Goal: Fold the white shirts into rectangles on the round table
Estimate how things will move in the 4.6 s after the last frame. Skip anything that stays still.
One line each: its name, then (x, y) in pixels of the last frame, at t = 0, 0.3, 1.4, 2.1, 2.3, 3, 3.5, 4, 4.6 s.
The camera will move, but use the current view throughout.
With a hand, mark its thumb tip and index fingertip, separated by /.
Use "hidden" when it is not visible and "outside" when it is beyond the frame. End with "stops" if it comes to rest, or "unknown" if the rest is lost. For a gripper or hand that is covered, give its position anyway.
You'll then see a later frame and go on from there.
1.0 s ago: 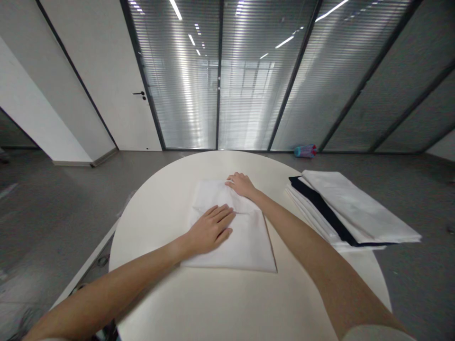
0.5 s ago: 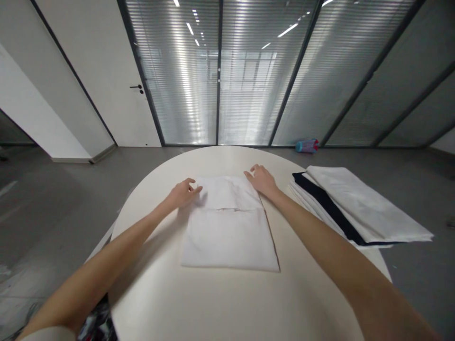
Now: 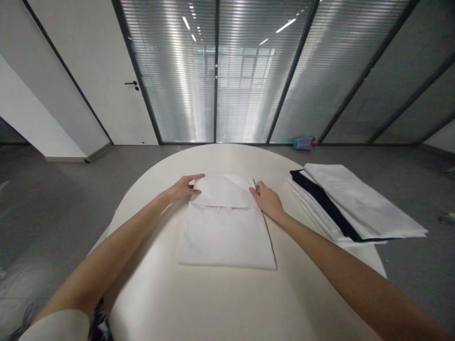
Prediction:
white folded shirt: (227, 220) (226, 217) (229, 215) (230, 236) (230, 235) (230, 238) (230, 245) (231, 249) (231, 249)
left hand: (204, 193)/(207, 176) (204, 182)/(199, 174) (204, 199)/(206, 173) (192, 217)/(195, 198) (189, 217)/(184, 200) (192, 223)/(194, 203) (196, 270)/(206, 237) (226, 233)/(229, 213) (213, 267)/(220, 230)
right hand: (251, 188)/(253, 189) (248, 186)/(254, 188) (251, 203)/(261, 176) (266, 219)/(262, 224) (273, 233)/(263, 211) (263, 226)/(263, 207) (264, 252)/(259, 238) (234, 224)/(232, 204) (244, 256)/(240, 221)

